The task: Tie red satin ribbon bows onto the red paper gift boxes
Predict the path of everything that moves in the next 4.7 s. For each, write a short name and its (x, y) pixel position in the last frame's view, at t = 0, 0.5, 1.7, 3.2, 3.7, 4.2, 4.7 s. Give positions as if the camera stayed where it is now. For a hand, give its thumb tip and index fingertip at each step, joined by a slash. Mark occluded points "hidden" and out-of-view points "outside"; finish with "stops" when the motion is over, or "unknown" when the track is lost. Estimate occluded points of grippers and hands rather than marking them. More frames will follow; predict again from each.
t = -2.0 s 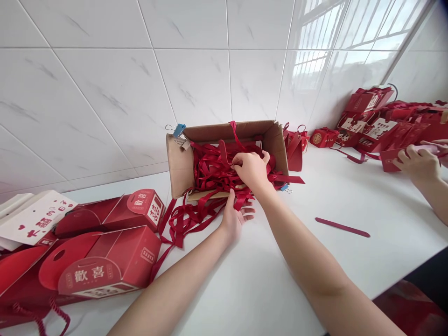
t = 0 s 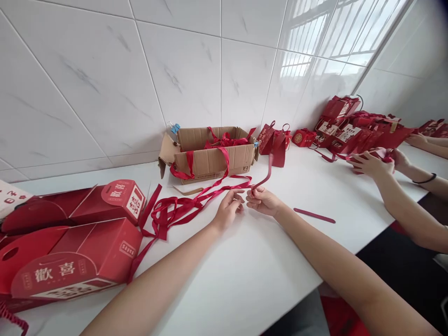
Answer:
red handle strap: (267, 175) (287, 200) (259, 186) (248, 187) (252, 185) (293, 178) (308, 210)
gift box with bride and groom picture: (10, 199) (10, 199) (10, 199) outside outside (242, 209) (255, 209)
left hand: (243, 199)/(245, 193) (250, 202)/(253, 195) (236, 201)/(243, 199) outside outside (210, 174)/(202, 164) (238, 189)/(235, 185)
right hand: (253, 191)/(254, 196) (258, 201)/(260, 202) (245, 199)/(246, 201) (247, 200)/(250, 201) (248, 198)/(249, 197) (272, 182)/(273, 179) (266, 190)/(268, 188)

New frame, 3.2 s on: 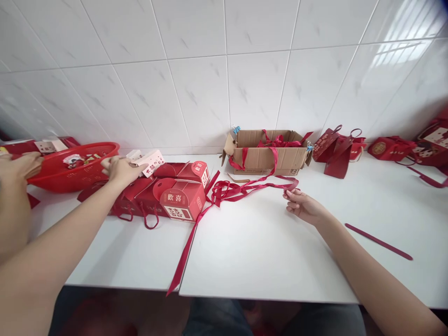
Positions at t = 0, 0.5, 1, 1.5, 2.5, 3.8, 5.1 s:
red handle strap: (290, 182) (295, 180) (343, 180) (352, 213) (308, 221) (296, 217) (283, 163)
gift box with bride and groom picture: (148, 162) (141, 128) (277, 185) (300, 190) (290, 188) (293, 190) (309, 186)
left hand: (155, 164)/(136, 166) (127, 113)/(121, 115) (260, 162)/(255, 153) (280, 180)/(279, 176) (284, 186)/(286, 189) (288, 188)/(293, 188) (292, 179)/(295, 175)
right hand: (288, 193)/(290, 195) (289, 190)/(290, 191) (316, 179)/(318, 178) (307, 185)/(310, 184) (302, 188)/(294, 193) (294, 190)/(302, 194) (303, 186)/(301, 178)

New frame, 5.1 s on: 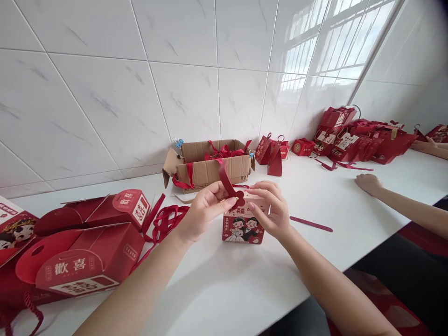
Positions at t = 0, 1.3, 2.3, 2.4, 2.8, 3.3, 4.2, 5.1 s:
red handle strap: (227, 183) (232, 188) (229, 187) (219, 183) (223, 245) (232, 219) (220, 236) (216, 245)
left hand: (237, 200)/(240, 194) (248, 207)/(245, 206) (247, 210)/(246, 208) (245, 205)/(244, 202) (248, 211)/(246, 211) (231, 195)/(225, 178) (232, 201)/(235, 200) (232, 206)/(238, 209)
right hand: (250, 203)/(247, 195) (251, 209)/(249, 211) (254, 203)/(255, 204) (258, 207)/(254, 206) (254, 212)/(255, 213) (263, 206)/(260, 211) (248, 208)/(245, 212) (250, 208)/(245, 208)

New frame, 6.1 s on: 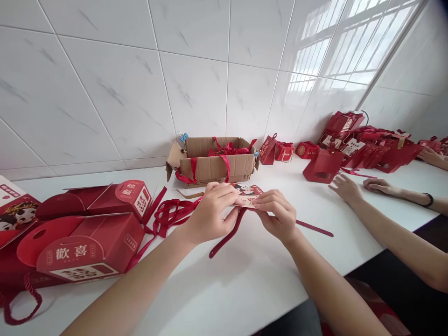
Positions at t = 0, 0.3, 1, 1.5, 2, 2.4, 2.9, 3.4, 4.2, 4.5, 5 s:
red handle strap: (230, 234) (226, 216) (215, 219) (201, 207) (196, 202) (197, 205) (210, 223) (215, 196) (222, 204) stops
gift box with bride and groom picture: (246, 199) (242, 213) (243, 220) (240, 224) (239, 231) (239, 229) (239, 226) (234, 224) (233, 227) stops
left hand: (235, 205)/(244, 209) (225, 199)/(239, 190) (239, 208)/(246, 198) (230, 202)/(233, 207) (230, 204)/(229, 209) (229, 207)/(230, 212) (235, 207)/(239, 204) (227, 187)/(224, 175) (235, 213)/(238, 209) (227, 211)/(233, 214) (228, 213)/(235, 217)
right hand: (256, 204)/(256, 212) (251, 200)/(256, 204) (241, 205)/(246, 204) (239, 213)/(244, 210) (241, 232)/(241, 219) (240, 238)/(238, 215) (240, 209)/(245, 208) (243, 220)/(244, 220) (242, 225)/(241, 224) stops

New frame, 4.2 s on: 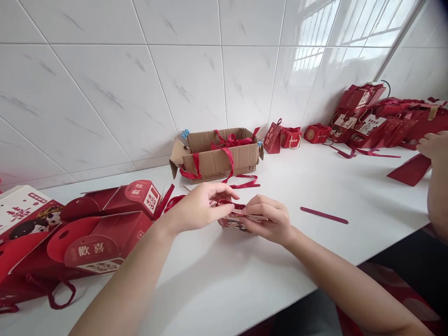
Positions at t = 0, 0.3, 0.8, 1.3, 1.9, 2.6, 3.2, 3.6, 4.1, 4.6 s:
red handle strap: (223, 198) (222, 199) (223, 199) (222, 206) (222, 206) (222, 207) (223, 205) (227, 201) (230, 198) (232, 197)
left hand: (236, 206)/(240, 201) (228, 204)/(236, 207) (230, 206)/(237, 210) (229, 213)/(238, 216) (236, 215)/(239, 215) (235, 214)/(242, 216) (234, 215)/(240, 216) (240, 210)/(243, 206) (238, 203)/(239, 203) (239, 198)/(238, 201)
right hand: (245, 217)/(243, 216) (245, 218)/(241, 217) (244, 217)/(242, 216) (243, 217)/(244, 210) (242, 217)/(240, 213) (244, 217)/(237, 214) (244, 216)/(236, 214) (244, 210)/(240, 207) (245, 204)/(245, 207) (244, 199)/(250, 207)

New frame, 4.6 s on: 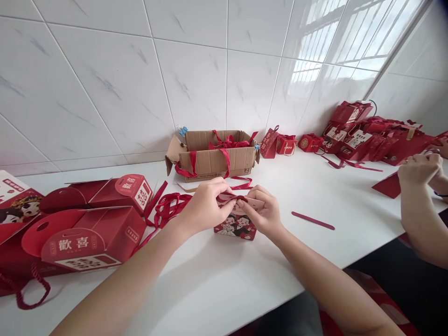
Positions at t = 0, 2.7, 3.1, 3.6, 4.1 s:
cardboard box of red ribbons: (214, 155) (214, 155) (217, 155) (213, 155) (221, 163)
red handle strap: (228, 197) (300, 155) stops
gift box with bride and groom picture: (236, 220) (288, 172) stops
left hand: (235, 199)/(233, 202) (194, 179)/(190, 160) (192, 170)/(190, 158) (199, 196)/(202, 193) (200, 204)/(204, 199)
right hand: (240, 200)/(245, 208) (256, 178)/(244, 186) (254, 178)/(244, 186) (252, 183)/(246, 194) (253, 179)/(251, 186)

